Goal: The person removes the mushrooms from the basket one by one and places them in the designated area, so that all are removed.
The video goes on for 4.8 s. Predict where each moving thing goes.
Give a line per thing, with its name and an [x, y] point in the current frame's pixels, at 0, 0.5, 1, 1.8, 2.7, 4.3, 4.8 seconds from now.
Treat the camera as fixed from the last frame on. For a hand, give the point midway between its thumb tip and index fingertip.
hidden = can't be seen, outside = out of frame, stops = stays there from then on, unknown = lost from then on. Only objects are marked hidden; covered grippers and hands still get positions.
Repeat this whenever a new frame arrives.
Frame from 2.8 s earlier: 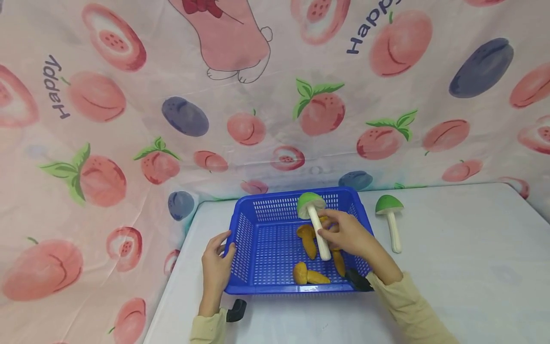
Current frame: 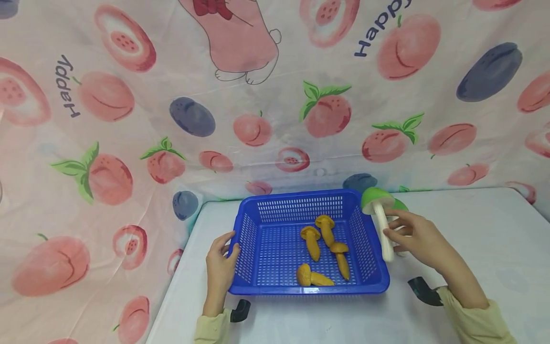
green-capped mushroom with white stem: [381, 220] [386, 217] [395, 217] [412, 218] [417, 217] hidden hidden
right hand: [384, 224] [393, 224] [404, 224] [418, 224] [427, 222] unknown

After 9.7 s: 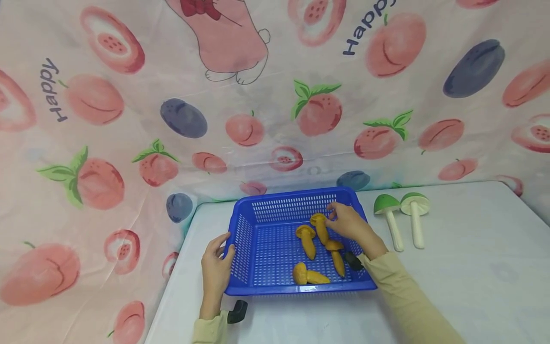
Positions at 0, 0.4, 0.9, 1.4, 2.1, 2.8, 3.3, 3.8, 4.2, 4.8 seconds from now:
yellow-brown mushroom: [321, 227] [321, 227] [320, 228] [319, 227] [320, 226] [320, 222] [323, 219] [329, 217] [337, 217] [345, 216]
right hand: [328, 217] [324, 219] [322, 221] [322, 222] [323, 224] [322, 221] [324, 217] [330, 217] [338, 218] [347, 217]

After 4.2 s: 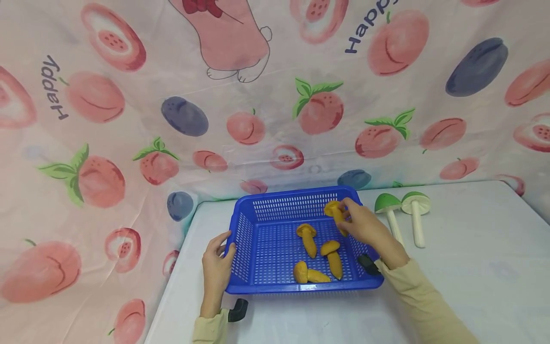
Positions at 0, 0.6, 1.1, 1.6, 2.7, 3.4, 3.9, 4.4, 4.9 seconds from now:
yellow-brown mushroom: [338, 216] [347, 215] [355, 216] [366, 221] [389, 234] [399, 245] [404, 253] [406, 259] [408, 262]
right hand: [339, 217] [349, 216] [357, 218] [368, 223] [391, 236] [402, 245] [407, 253] [410, 259] [411, 262]

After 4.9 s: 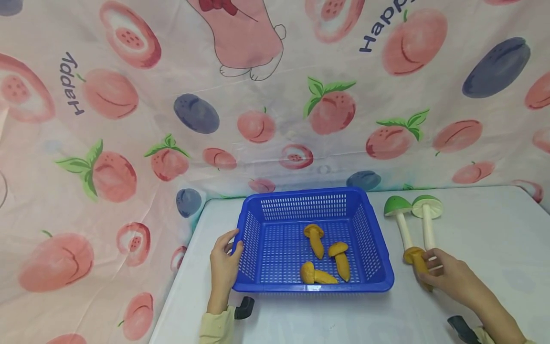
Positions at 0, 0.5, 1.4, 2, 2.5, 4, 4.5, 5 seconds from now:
right hand: [421, 266] [422, 268] [420, 258] [413, 250] [399, 244] [368, 235] [355, 231] [343, 230]

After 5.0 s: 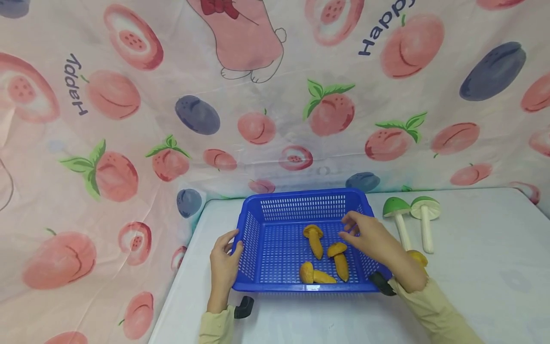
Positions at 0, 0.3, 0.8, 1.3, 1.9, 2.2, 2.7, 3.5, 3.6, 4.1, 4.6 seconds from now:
yellow-brown mushroom: [315, 240] [315, 240] [315, 240] [315, 240] [315, 240] [314, 240] [312, 237] [314, 233] [313, 231] [316, 227] [320, 224]
right hand: [342, 231] [336, 230] [327, 229] [323, 232] [318, 235] [317, 235] [316, 235] [316, 232] [315, 232] [317, 227] [321, 223]

